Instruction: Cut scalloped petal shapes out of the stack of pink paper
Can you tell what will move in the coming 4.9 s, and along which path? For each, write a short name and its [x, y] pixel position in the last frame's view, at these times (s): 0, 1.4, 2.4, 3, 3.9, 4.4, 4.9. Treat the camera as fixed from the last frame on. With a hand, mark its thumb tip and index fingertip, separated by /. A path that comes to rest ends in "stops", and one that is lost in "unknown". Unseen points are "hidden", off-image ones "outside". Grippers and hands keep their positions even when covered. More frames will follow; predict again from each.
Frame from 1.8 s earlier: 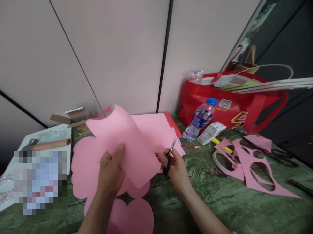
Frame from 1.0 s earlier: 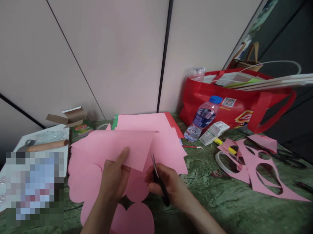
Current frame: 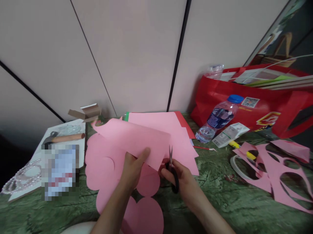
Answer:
pink paper sheet with a curved cut edge: [137, 140] [135, 139] [144, 143] [145, 144] [146, 145] [147, 144] [149, 145]
black-handled scissors: [172, 168] [167, 179] [171, 175] [173, 174] [174, 174] stops
left hand: [149, 148]/[149, 143] [149, 147]/[148, 144] [158, 155]/[154, 166] [159, 157]/[156, 165] [160, 158]/[157, 167] [160, 159]/[157, 170] [163, 161]/[158, 171]
right hand: [162, 169]/[163, 164] [156, 185]/[156, 178] [157, 180]/[162, 171] [159, 179]/[162, 169] [164, 177]/[163, 170] [166, 176]/[164, 173] [167, 177]/[165, 166]

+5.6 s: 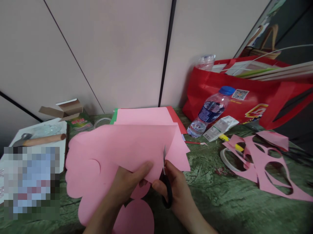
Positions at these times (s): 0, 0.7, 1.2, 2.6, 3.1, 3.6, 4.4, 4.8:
left hand: [150, 163]/[145, 175] [150, 163]/[144, 175] [151, 162]/[148, 169] [152, 164]/[147, 167] [152, 164]/[147, 173] [150, 161]/[146, 171] [152, 163]/[148, 174] [151, 163]/[147, 174]
right hand: [152, 182]/[152, 171] [151, 182]/[154, 177] [152, 186]/[154, 170] [149, 184]/[152, 169] [151, 180]/[151, 168] [148, 184]/[154, 175] [154, 183]/[160, 167] [152, 184]/[160, 167]

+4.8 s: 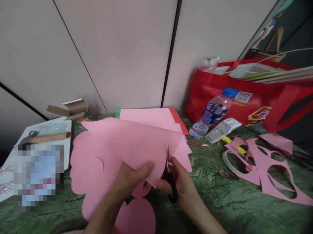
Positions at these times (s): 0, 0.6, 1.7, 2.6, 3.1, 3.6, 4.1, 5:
pink paper sheet with a curved cut edge: [140, 143] [140, 143] [139, 141] [139, 139] stops
left hand: [154, 162]/[150, 173] [154, 162]/[150, 173] [150, 158]/[147, 161] [149, 157]/[147, 158] [148, 156]/[145, 153] [145, 152]/[143, 149] [153, 161]/[148, 172] [148, 165]/[146, 157]
right hand: [155, 182]/[162, 166] [155, 180]/[161, 168] [154, 179]/[159, 169] [154, 179]/[160, 170] [154, 178]/[160, 172] [154, 179]/[160, 174] [153, 179]/[161, 168] [155, 178]/[162, 169]

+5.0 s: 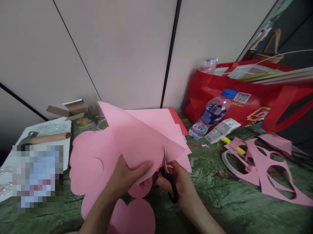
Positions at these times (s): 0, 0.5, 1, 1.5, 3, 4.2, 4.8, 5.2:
pink paper sheet with a curved cut edge: [140, 138] [140, 138] [141, 138] [143, 136] [169, 142] stops
left hand: [148, 165]/[145, 157] [151, 163]/[148, 164] [147, 166]/[145, 156] [149, 161]/[145, 164] [154, 153]/[159, 154] [158, 159]/[156, 160] [159, 160]/[157, 165] [158, 160]/[156, 163]
right hand: [154, 179]/[161, 169] [154, 177]/[161, 171] [152, 179]/[160, 171] [153, 179]/[160, 171] [153, 175]/[160, 180] [161, 177]/[157, 168] [159, 178]/[159, 173] [158, 177]/[158, 172]

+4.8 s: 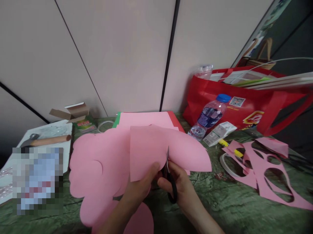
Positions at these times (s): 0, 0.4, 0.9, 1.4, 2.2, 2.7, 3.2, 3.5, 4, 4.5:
pink paper sheet with a curved cut edge: [168, 146] [167, 146] [167, 146] [168, 146] [166, 146] [166, 146] [167, 146] [166, 147] [164, 146] [160, 147]
left hand: [157, 161]/[156, 167] [157, 162]/[155, 165] [156, 161]/[156, 164] [155, 161]/[149, 158] [153, 160]/[148, 155] [152, 161]/[146, 156] [150, 161]/[145, 154] [150, 160]/[151, 159] [149, 161]/[145, 153] [148, 159]/[143, 155]
right hand: [157, 179]/[157, 174] [157, 178]/[156, 174] [156, 177]/[160, 177] [153, 179]/[156, 174] [155, 179]/[162, 179] [153, 180]/[161, 179] [153, 179]/[162, 182] [156, 176]/[161, 182] [155, 178]/[156, 177] [154, 179]/[155, 178]

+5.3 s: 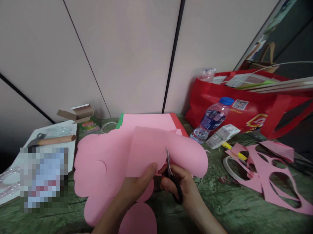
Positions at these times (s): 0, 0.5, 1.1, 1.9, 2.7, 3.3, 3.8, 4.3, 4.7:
left hand: [154, 162]/[149, 156] [155, 164]/[154, 161] [152, 162]/[148, 154] [152, 162]/[151, 157] [153, 158]/[155, 157] [156, 162]/[153, 155] [155, 161]/[152, 153] [154, 160]/[152, 151] [152, 158]/[153, 149]

